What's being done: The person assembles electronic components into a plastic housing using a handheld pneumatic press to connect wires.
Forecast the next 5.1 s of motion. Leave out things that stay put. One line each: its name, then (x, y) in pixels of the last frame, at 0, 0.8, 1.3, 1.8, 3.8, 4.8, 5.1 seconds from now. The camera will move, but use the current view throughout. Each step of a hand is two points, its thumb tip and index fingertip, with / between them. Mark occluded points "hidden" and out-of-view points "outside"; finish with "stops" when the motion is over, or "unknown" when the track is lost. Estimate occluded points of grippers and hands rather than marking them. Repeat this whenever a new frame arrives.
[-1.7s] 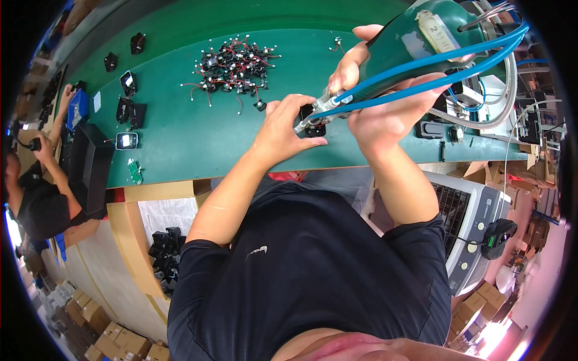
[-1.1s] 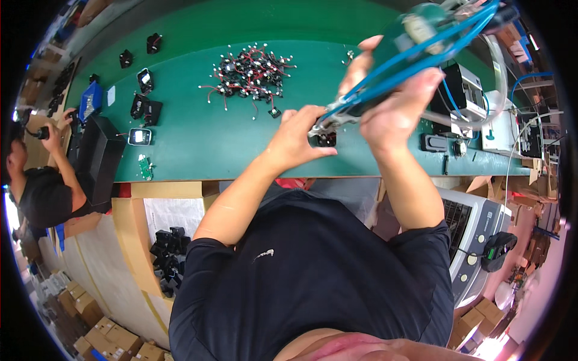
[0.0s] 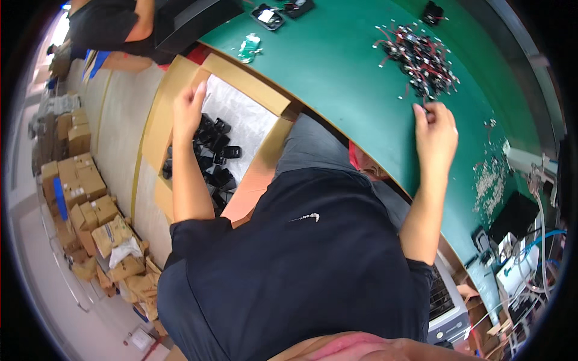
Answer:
black plastic housing: hidden (229, 127) (347, 130) (408, 134) (424, 147) stops
small wired component: (426, 108) (428, 144) (422, 148) (429, 162) (424, 155) hidden hidden
left hand: (209, 87)/(206, 98) (231, 135)/(229, 121) (349, 133)/(369, 102) (407, 161)/(430, 109) (416, 167)/(445, 139) (414, 176)/(420, 154) (414, 175)/(421, 154)
right hand: (418, 107)/(428, 111) (423, 140)/(426, 140) (421, 151)/(426, 152) (429, 172)/(439, 170) (450, 182)/(464, 175) (526, 276)/(526, 164) (525, 277)/(525, 164)

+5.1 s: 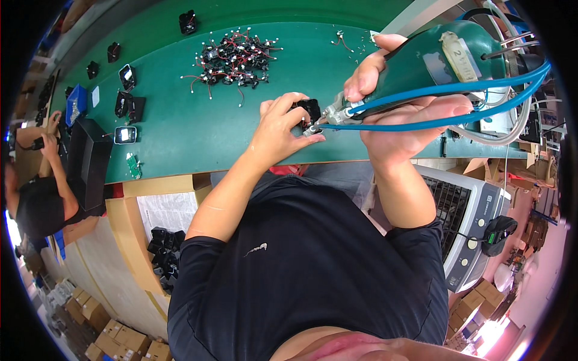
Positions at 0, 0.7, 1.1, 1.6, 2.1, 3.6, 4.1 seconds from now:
green pneumatic driver with blue hoses: (432, 67) (462, 50) (417, 53) (412, 57) (485, 51) (479, 65) (479, 65)
black plastic housing: (307, 116) (310, 120) (310, 121) (309, 122) (305, 107) (213, 13) (213, 13)
black plastic housing: hidden hidden hidden hidden hidden (197, 242) (215, 188)
small wired component: hidden (311, 126) (309, 122) (307, 117) (306, 112) hidden hidden
small wired component: hidden hidden hidden hidden hidden (281, 86) (306, 124)
left hand: (318, 141)/(305, 123) (320, 142)/(308, 102) (319, 145)/(310, 102) (318, 145)/(311, 102) (311, 126)/(305, 80) (204, 246)/(193, 235) (197, 183)/(211, 157)
right hand: (482, 120)/(369, 34) (514, 108)/(413, 1) (463, 101)/(351, 28) (457, 106)/(348, 33) (547, 114)/outside (284, 87)/(283, 83) (309, 125)/(309, 120)

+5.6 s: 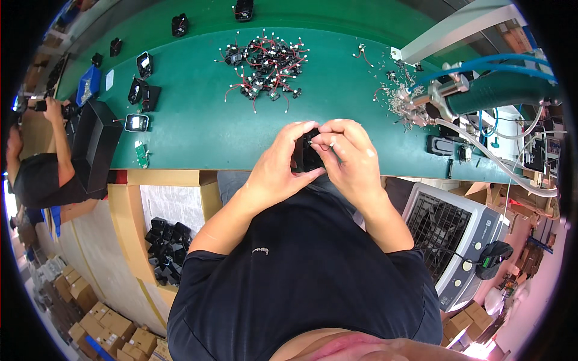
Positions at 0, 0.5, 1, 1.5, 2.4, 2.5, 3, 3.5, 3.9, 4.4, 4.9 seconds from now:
green pneumatic driver with blue hoses: (497, 92) (497, 92) (497, 92) (497, 92) (477, 80) (474, 88) (461, 94) (460, 95) (462, 102) (448, 78) (444, 86)
black plastic housing: (307, 151) (311, 141) (328, 132) (322, 122) (332, 126) (334, 128) (334, 128) (334, 128) (335, 127) (332, 133) (332, 134)
small wired component: (312, 143) (321, 140) (321, 133) (321, 127) (332, 133) (334, 134) (333, 134) (333, 135) (334, 134) hidden hidden
left hand: (316, 172)/(310, 122) (316, 172)/(318, 124) (325, 140)/(333, 114) (333, 141)/(324, 100) (340, 149)/(336, 106) (343, 150)/(339, 106) (341, 149)/(339, 107) stops
right hand: (319, 144)/(321, 140) (322, 141)/(327, 132) (322, 130)/(321, 120) (344, 142)/(357, 123) unknown

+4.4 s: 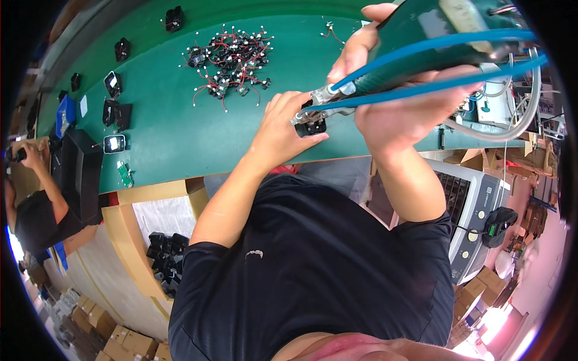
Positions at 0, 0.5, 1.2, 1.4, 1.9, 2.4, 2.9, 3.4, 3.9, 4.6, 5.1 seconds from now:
green pneumatic driver with blue hoses: (424, 41) (421, 50) (507, 49) (485, 45) stops
black plastic housing: (310, 119) (310, 120) (263, 47) outside (187, 14) stops
black plastic housing: hidden hidden hidden hidden hidden hidden (181, 239) (169, 233) (276, 134) (294, 131) (299, 123)
small wired component: hidden hidden hidden hidden (276, 83) (322, 94) (312, 109) (310, 108) (293, 136) (295, 138) (299, 128)
left hand: (322, 135)/(314, 92) (321, 137)/(316, 94) (265, 68)/(261, 24) (224, 16)/outside (168, 150)/(162, 109) (190, 244)/(171, 238) (191, 242)/(171, 236) (180, 233)/(159, 231) (290, 154)/(265, 99) (302, 151)/(299, 103) (307, 137)/(307, 102)
right hand: (483, 60)/(371, 3) (485, 119)/(363, 17) unknown

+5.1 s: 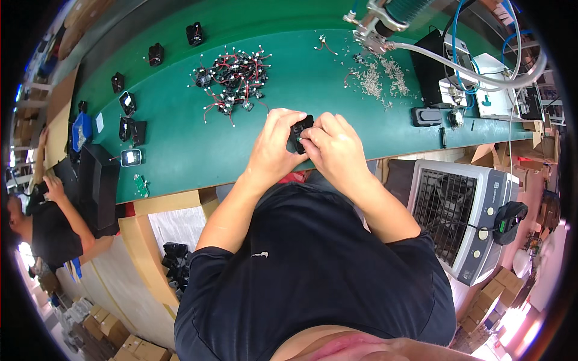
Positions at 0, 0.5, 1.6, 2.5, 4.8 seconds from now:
green pneumatic driver with blue hoses: (406, 9) (406, 9) (450, 33) (413, 48) (396, 21)
black plastic housing: (300, 134) (304, 123) (307, 120) (309, 121) (298, 122)
small wired component: (300, 139) (305, 129) (309, 126) (310, 127) (298, 127)
left hand: (309, 147)/(304, 114) (316, 146)/(300, 102) (321, 143)/(303, 101) (322, 142)/(305, 101) (311, 140)/(297, 103)
right hand: (309, 144)/(309, 138) outside (532, 85)/outside (473, 100)/(351, 32) (414, 33)/(433, 17)

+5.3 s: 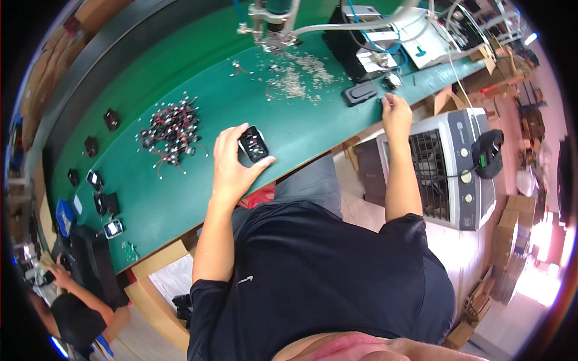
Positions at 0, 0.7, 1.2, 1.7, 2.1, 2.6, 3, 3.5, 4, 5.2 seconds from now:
black plastic housing: (253, 144) (251, 142) (246, 148) (238, 149) (239, 152) (210, 153) (148, 78) stops
small wired component: (255, 149) (254, 147) (248, 154) (240, 153) (242, 155) (213, 157) (149, 82) hidden hidden hidden
thin black hand screwdriver: (383, 106) (304, 168) (283, 173) (304, 160) (337, 143) (386, 102) (391, 100) (373, 107) hidden hidden
left hand: (271, 161)/(245, 126) (266, 153)/(242, 122) (261, 157)/(235, 129) (256, 156)/(226, 131) (259, 161)/(227, 134) (233, 163)/(197, 133) (161, 86)/(137, 67) (136, 110)/(122, 97) (209, 315)/(204, 315) (187, 231)/(180, 196)
right hand: (381, 99)/(384, 95) (299, 167)/(297, 158) (283, 173)/(281, 166) (303, 157)/(301, 147) (334, 137)/(334, 129) (388, 105)/(387, 95) (387, 98)/(390, 91) (230, 161)/(229, 157) (201, 144)/(207, 135) (208, 135)/(208, 131)

